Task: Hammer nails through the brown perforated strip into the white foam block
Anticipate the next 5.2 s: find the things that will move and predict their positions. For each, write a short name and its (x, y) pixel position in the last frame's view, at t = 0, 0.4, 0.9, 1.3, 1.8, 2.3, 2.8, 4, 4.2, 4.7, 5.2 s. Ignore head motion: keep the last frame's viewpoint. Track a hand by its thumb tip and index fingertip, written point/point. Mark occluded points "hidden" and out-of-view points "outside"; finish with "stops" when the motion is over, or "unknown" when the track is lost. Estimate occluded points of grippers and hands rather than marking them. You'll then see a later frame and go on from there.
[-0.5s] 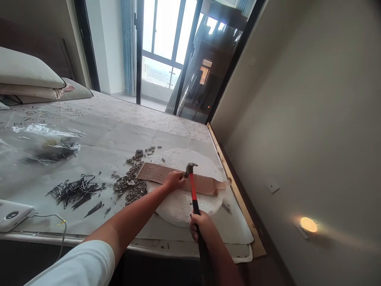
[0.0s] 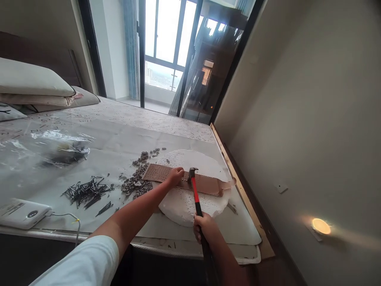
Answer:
claw hammer with red and black handle: (198, 204) (200, 207) (202, 209) (207, 208) (210, 203) (212, 202) (212, 197) (213, 195) (213, 194) stops
small dark nail: hidden hidden (106, 210) (107, 198) (173, 175) (193, 175) stops
left hand: (183, 172)/(182, 176) (132, 190)/(134, 192) (103, 211)/(103, 212) (105, 203)/(107, 202) (176, 175)/(172, 179) (195, 173)/(191, 178) (193, 173)/(190, 179) (196, 174)/(193, 180) (196, 173)/(193, 179) (196, 169)/(193, 174) (196, 173)/(191, 178)
right hand: (193, 220)/(197, 220) (196, 226)/(198, 222) (195, 227)/(196, 224) (199, 226)/(200, 221) (203, 216)/(207, 218) (208, 207)/(207, 207) (209, 204)/(205, 200) (211, 201)/(210, 201) (211, 201)/(210, 201) (213, 200)/(213, 202) (214, 201)/(213, 202)

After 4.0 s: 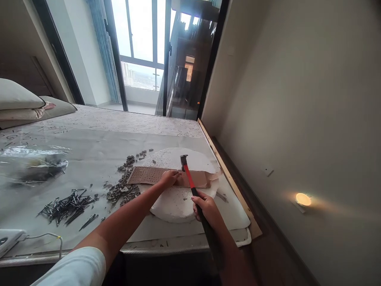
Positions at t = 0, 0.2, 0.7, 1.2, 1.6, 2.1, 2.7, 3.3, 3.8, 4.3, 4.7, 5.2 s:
claw hammer with red and black handle: (194, 191) (195, 190) (196, 190) (197, 191) (195, 191) (189, 191) (188, 192) (185, 195) (193, 191) (189, 194) (191, 192) (188, 195)
right hand: (192, 197)/(192, 198) (192, 197)/(192, 197) (193, 196)/(195, 198) (194, 197)/(195, 198) (191, 197)/(193, 199) (187, 197)/(187, 197) (187, 199)/(188, 200) (184, 203)/(185, 203) (189, 199)/(187, 196) (186, 200)/(185, 199) stops

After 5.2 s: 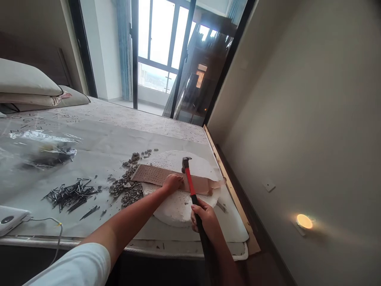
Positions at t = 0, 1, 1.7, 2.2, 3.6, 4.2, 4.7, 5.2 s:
claw hammer with red and black handle: (194, 196) (197, 194) (194, 196) (192, 197) (192, 204) (197, 200) (207, 195) (206, 193)
small dark nail: hidden hidden hidden hidden (94, 213) (109, 192) (182, 172) (186, 175)
left hand: (183, 177)/(181, 183) (177, 172)/(181, 173) (174, 169)/(177, 170) (164, 160)/(170, 171) (89, 215)/(90, 216) (106, 193)/(107, 193) (184, 174)/(182, 176) (188, 175)/(187, 176)
right hand: (191, 202)/(189, 200) (192, 202)/(190, 198) (191, 204)/(189, 200) (190, 205)/(188, 202) (190, 210)/(188, 208) (194, 205)/(196, 207) (205, 201)/(203, 201) (204, 199)/(203, 200)

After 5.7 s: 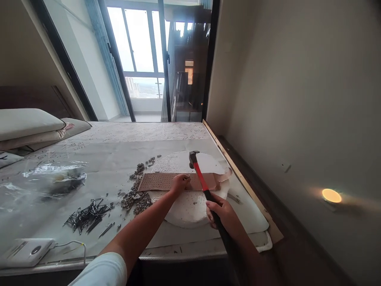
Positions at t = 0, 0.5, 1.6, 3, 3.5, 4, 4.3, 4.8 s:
claw hammer with red and black handle: (207, 193) (201, 196) (203, 198) (203, 195) (202, 196) (199, 199) (195, 203) (201, 203)
left hand: (190, 179)/(191, 181) (190, 179)/(190, 182) (190, 180)/(190, 181) (190, 181)/(191, 184) (190, 181)/(191, 183) (189, 183)/(191, 183) (181, 177)/(185, 177) (141, 187)/(144, 187)
right hand: (205, 201)/(200, 197) (200, 203)/(198, 200) (200, 205)/(197, 201) (200, 205)/(201, 206) (200, 206)/(199, 206) (199, 208)/(199, 209) (194, 210)/(194, 209) (198, 210)/(197, 208)

